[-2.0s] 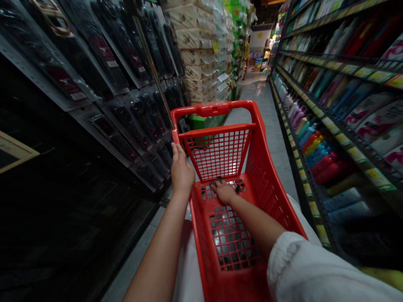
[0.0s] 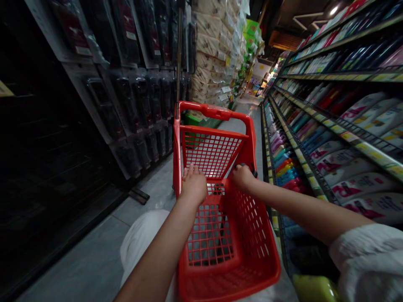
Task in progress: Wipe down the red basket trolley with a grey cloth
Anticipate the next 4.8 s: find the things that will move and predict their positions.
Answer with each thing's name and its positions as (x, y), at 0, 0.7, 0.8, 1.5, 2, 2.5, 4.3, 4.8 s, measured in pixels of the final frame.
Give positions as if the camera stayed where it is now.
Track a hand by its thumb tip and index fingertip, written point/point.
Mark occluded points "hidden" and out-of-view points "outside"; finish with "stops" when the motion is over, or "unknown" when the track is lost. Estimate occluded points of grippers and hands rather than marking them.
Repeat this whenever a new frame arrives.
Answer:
red basket trolley: (219, 200) (219, 196) (218, 195) (219, 199) (214, 196) (213, 195) (216, 198) (216, 196)
grey cloth: (243, 167) (244, 140) (244, 141) (240, 174) (235, 174) (231, 180) hidden (241, 177)
left hand: (202, 181)/(201, 173) (204, 182)/(202, 182) (204, 182)/(202, 182) (205, 183)/(201, 184) (205, 183)/(203, 182) (204, 184)/(202, 185) stops
right hand: (239, 179)/(237, 179) (243, 155)/(242, 157) (244, 152)/(243, 155) (242, 187)/(240, 190) (220, 181)/(220, 178) (222, 187)/(222, 186) unknown

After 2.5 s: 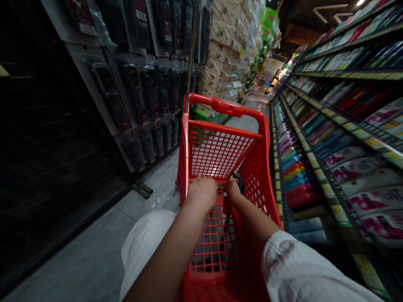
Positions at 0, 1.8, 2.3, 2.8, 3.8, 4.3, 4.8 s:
grey cloth: (238, 181) hidden (251, 179) (258, 201) (279, 276) (229, 298) outside
left hand: (213, 185)/(210, 186) (214, 187)/(209, 186) (214, 185)/(208, 186) (213, 187)/(208, 185) (211, 188)/(205, 187) (211, 189)/(206, 187) (207, 185)/(206, 173)

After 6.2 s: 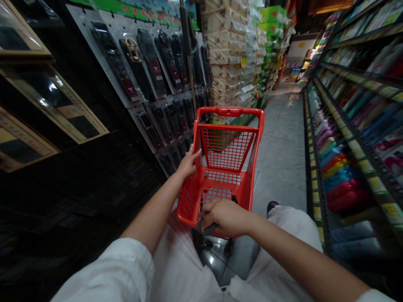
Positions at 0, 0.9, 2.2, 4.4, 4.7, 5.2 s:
red basket trolley: (222, 172) (220, 167) (210, 163) hidden (223, 158) (225, 157)
grey cloth: (206, 226) (246, 162) (251, 137) (293, 131) (293, 125) (296, 143)
left hand: (194, 166)/(202, 150) (224, 193)/(224, 184) (196, 194)/(202, 189) unknown
right hand: (212, 232)/(206, 236) (250, 173)/(238, 170) (244, 148)/(241, 148) (288, 126)/(284, 121) (285, 122)/(281, 115) (292, 148)/(299, 126)

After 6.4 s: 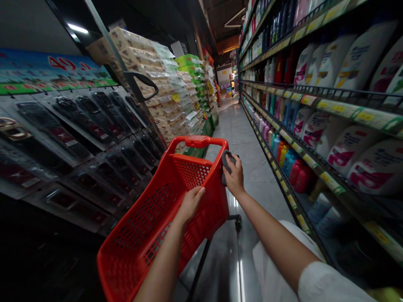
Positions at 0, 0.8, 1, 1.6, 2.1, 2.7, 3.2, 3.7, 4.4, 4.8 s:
red basket trolley: (175, 206) (175, 207) (175, 206) (174, 205) (176, 203) (177, 202) (178, 202) (179, 200) (179, 200) (181, 197)
grey cloth: (227, 163) (219, 167) (215, 177) (216, 177) (218, 178) (220, 177) (219, 170) (219, 170) (222, 196) (219, 196)
left hand: (207, 188)/(207, 197) (206, 185)/(209, 193) (201, 182)/(212, 190) (194, 180)/(211, 188) (204, 184)/(209, 192) (206, 185)/(207, 190) (207, 185)/(207, 191) (206, 183)/(206, 190) (206, 183)/(205, 191) (206, 179)/(203, 187)
right hand: (224, 168)/(223, 156) (222, 178)/(211, 167) (217, 188)/(208, 174) (219, 187)/(210, 176) (224, 187)/(214, 177) (219, 181)/(222, 166) (218, 183)/(215, 166) (217, 180)/(218, 163) (219, 198)/(224, 184) (217, 201)/(223, 189)

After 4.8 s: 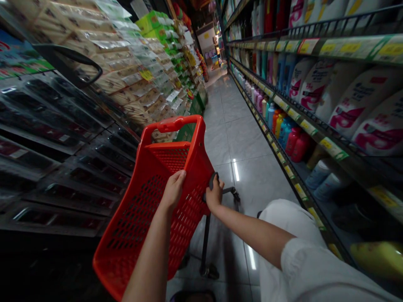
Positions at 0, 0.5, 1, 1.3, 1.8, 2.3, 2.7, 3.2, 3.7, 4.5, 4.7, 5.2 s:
grey cloth: (212, 182) (213, 178) (215, 200) (209, 172) (203, 163) (198, 161) (204, 166) (202, 159) (209, 175) (196, 177) (193, 185) (204, 176)
right hand: (210, 187)/(215, 174) (211, 189)/(213, 173) (214, 191)/(217, 180) (207, 177)/(210, 162) (203, 173)/(199, 155) (200, 171)/(190, 155) (207, 172)/(199, 160) (207, 168)/(196, 160) (214, 183)/(205, 176) (197, 182)/(188, 173) (196, 198)/(184, 191) (208, 185)/(197, 178)

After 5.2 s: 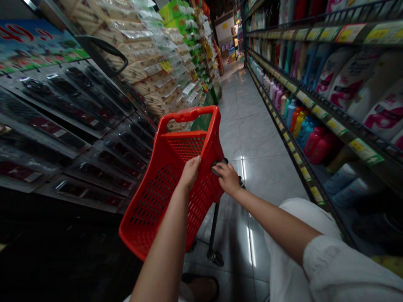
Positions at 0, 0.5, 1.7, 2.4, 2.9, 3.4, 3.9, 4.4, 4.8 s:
grey cloth: (218, 168) (214, 174) (207, 156) (209, 144) (202, 166) (196, 184) (216, 144) (209, 163) (201, 184)
left hand: (204, 155)/(206, 164) (203, 154)/(205, 162) (203, 157)/(207, 160) (196, 174)/(203, 173) (191, 172)/(200, 175) (184, 169)/(199, 176) (195, 175)/(204, 175) stops
right hand: (221, 176)/(211, 169) (212, 174)/(207, 166) (213, 167)/(200, 153) (214, 159)/(199, 149) (207, 179)/(191, 170) (205, 196)/(187, 188) (218, 150)/(212, 138) (213, 172)/(202, 161) (206, 195)/(192, 185)

